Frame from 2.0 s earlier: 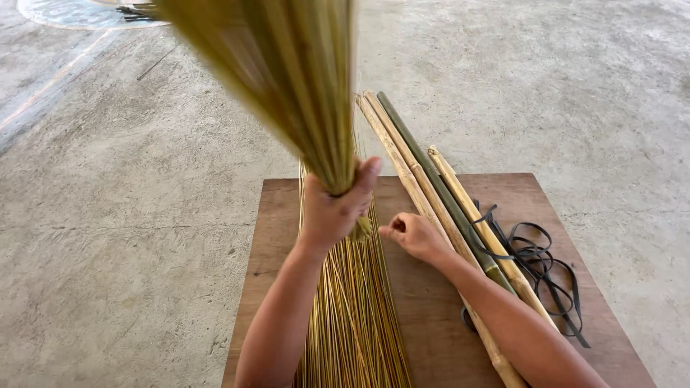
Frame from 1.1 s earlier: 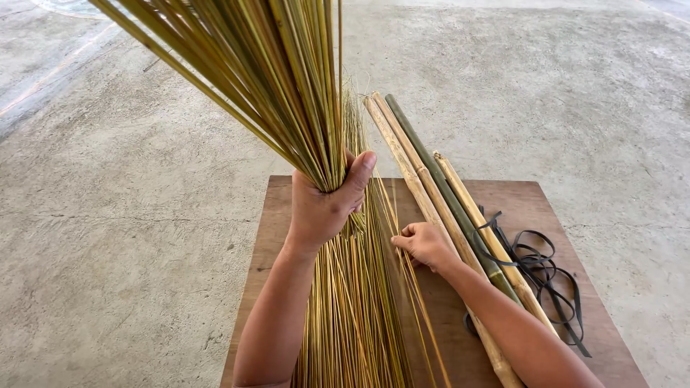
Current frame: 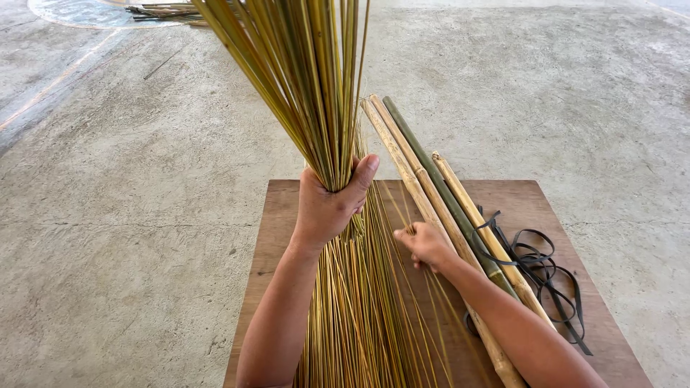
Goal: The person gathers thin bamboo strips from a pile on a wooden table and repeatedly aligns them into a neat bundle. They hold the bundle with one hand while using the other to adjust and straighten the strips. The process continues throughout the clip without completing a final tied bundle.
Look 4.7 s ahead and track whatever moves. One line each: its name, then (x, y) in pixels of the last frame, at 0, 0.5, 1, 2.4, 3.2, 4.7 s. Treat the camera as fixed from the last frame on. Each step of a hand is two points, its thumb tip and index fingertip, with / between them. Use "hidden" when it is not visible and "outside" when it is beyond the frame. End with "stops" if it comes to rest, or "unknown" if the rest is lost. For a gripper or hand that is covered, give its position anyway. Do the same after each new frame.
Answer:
large bundle of thin bamboo strips: (315, 92) (322, 91) (325, 92) (378, 90) (460, 98) (471, 99)
small bunch of thin bamboo strips: (420, 257) (416, 254) (422, 258) (469, 188) hidden hidden
left hand: (371, 162)/(365, 190) (372, 165)/(366, 194) (373, 163)/(365, 195) (395, 167)/(385, 195) (449, 211)/(438, 211) (466, 195)/(451, 204)
right hand: (399, 227)/(404, 236) (403, 226)/(403, 234) (392, 235)/(400, 243) (466, 170)/(454, 182) (432, 131)/(477, 100) (412, 217)/(416, 205)

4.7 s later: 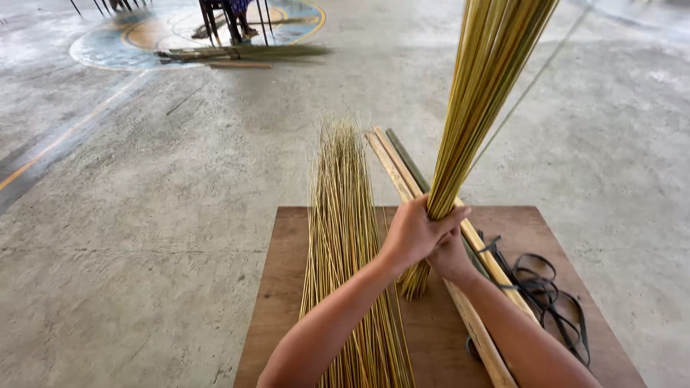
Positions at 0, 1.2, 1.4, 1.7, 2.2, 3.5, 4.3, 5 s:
large bundle of thin bamboo strips: (469, 124) (482, 116) (491, 115) (494, 118) (456, 131) (416, 115) (417, 118) (318, 113)
left hand: (466, 214)/(453, 223) (460, 222)/(442, 241) (463, 225)/(459, 234) (469, 234)/(458, 240) (456, 249)/(442, 258) (437, 215)/(428, 240) (424, 214)/(416, 237) (372, 188)/(367, 213)
right hand: (417, 236)/(421, 224) (405, 252)/(407, 237) (408, 250)/(410, 233) (411, 254)/(413, 245) (407, 279)/(404, 277) (391, 275)/(393, 252) (402, 266)/(409, 265) (395, 268)/(400, 276)

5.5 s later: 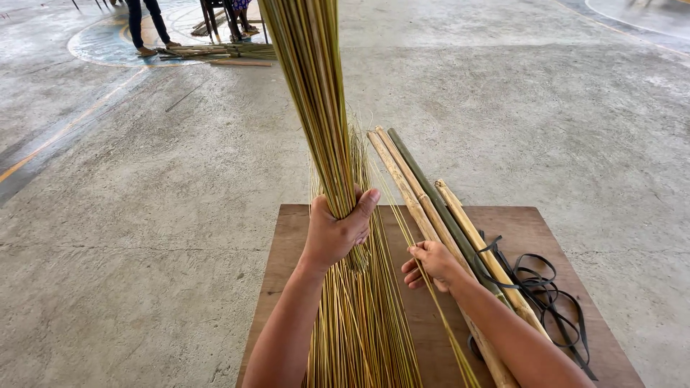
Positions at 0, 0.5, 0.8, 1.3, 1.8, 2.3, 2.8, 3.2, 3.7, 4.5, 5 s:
large bundle of thin bamboo strips: (323, 124) (330, 122) (330, 122) (334, 122) (342, 125) (340, 126) (344, 126) (345, 126) (346, 127) (363, 115) (382, 114)
small bunch of thin bamboo strips: (420, 266) (427, 262) (430, 260) (432, 260) (414, 275) (418, 273) (423, 267) (420, 268) (420, 268) (417, 269) (451, 240)
left hand: (374, 194)/(369, 217) (376, 194)/(371, 220) (376, 194)/(368, 220) (376, 196)/(368, 223) (378, 196)/(372, 222) (376, 196)/(373, 220) (379, 194)/(371, 220) (379, 194)/(371, 220) (379, 195)/(372, 221) (387, 202)/(377, 229) (397, 201)/(386, 227)
right hand: (412, 246)/(409, 252) (414, 241)/(416, 247) (421, 236)/(422, 240) (422, 233)/(420, 238) (394, 272)/(403, 281) (399, 270)/(412, 280) (405, 247)/(406, 252) (401, 249)/(405, 255) (402, 249)/(407, 255) (402, 265)/(413, 275) (440, 217)/(437, 227)

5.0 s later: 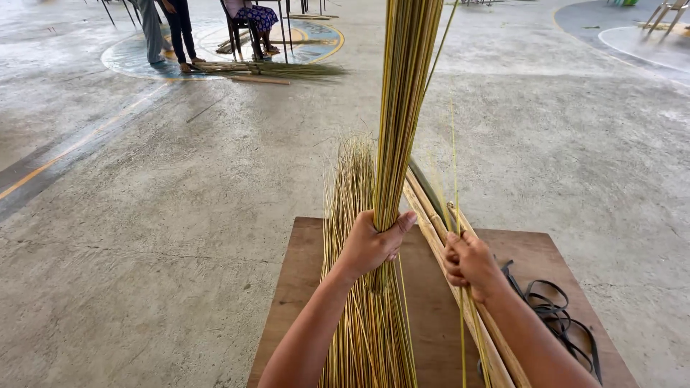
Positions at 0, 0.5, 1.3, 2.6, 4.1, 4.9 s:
large bundle of thin bamboo strips: (398, 135) (439, 146) (471, 141) (500, 147) (372, 148) (328, 137)
small bunch of thin bamboo strips: (460, 259) (507, 178) hidden hidden hidden hidden
small bunch of thin bamboo strips: hidden hidden hidden hidden (433, 283) (449, 266)
left hand: (410, 218)/(399, 242) (455, 237)/(460, 244) (454, 253)/(450, 236) (481, 236)/(465, 241) (402, 216)/(388, 245) (374, 208)/(367, 235)
right hand: (450, 235)/(447, 246) (509, 179)/(492, 211) (430, 191)/(434, 203) (415, 258)/(421, 238) (418, 266)/(422, 269) (441, 241)/(437, 246)

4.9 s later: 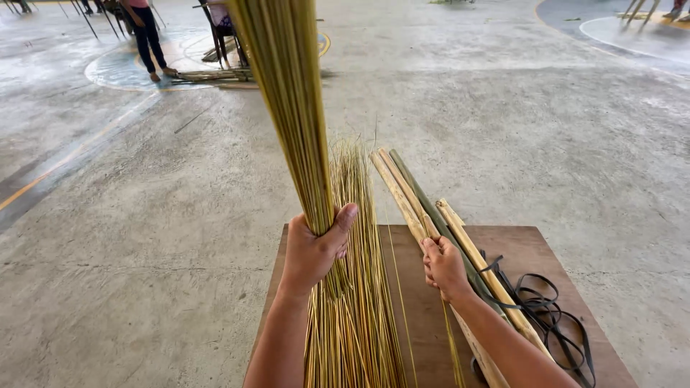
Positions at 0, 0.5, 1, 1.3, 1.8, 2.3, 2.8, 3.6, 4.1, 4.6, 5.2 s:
large bundle of thin bamboo strips: (302, 140) (307, 141) (500, 170) (570, 234) (430, 173) (428, 174) (359, 172) (357, 174) (375, 171) (436, 153) (502, 120)
small bunch of thin bamboo strips: (436, 263) (432, 264) (433, 271) (438, 263) (434, 263) (431, 262) (431, 256) (417, 284) (437, 246) hidden hidden
left hand: (352, 209)/(346, 236) (352, 206)/(346, 236) (461, 283)/(446, 277) (459, 322)/(448, 308) (425, 257)/(421, 239) (417, 257)/(407, 251) (378, 218)/(375, 222) (378, 217)/(375, 220) (395, 220)/(395, 226) (451, 213)/(443, 206) (432, 384)/(427, 348)
right hand: (426, 238)/(422, 243) (424, 238)/(422, 244) (410, 254)/(417, 242) (423, 242)/(424, 248) (438, 225)/(422, 238) (437, 232)/(421, 234) (426, 232)/(421, 235) (400, 274)/(414, 285) (431, 225)/(420, 232) (448, 129)/(447, 144) (465, 124)/(464, 150)

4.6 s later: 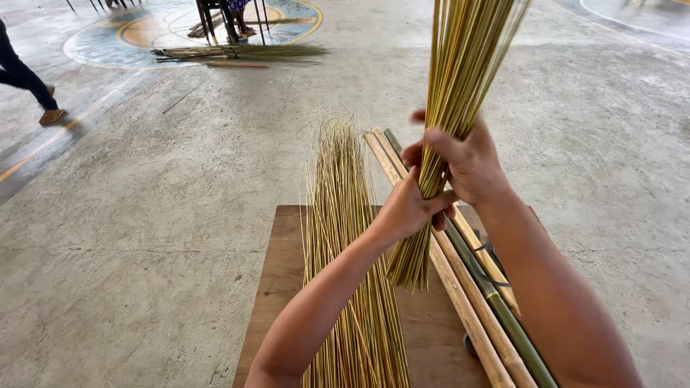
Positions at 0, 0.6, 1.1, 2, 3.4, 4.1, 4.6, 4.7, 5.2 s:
large bundle of thin bamboo strips: (445, 129) (517, 95) (472, 122) (465, 128) (349, 125) (337, 123) (352, 126) stops
left hand: (457, 192)/(448, 184) (427, 358)/(423, 324) (417, 330)/(399, 321) (459, 209)/(451, 207) (385, 187)/(372, 215) (365, 189)/(362, 202) stops
right hand: (460, 103)/(457, 120) (478, 99)/(475, 127) (415, 196)/(418, 207) (403, 234)/(406, 220) (395, 267)/(407, 276) (402, 255)/(404, 257) (407, 247)/(402, 252) (410, 245)/(403, 251) (416, 240)/(411, 249)

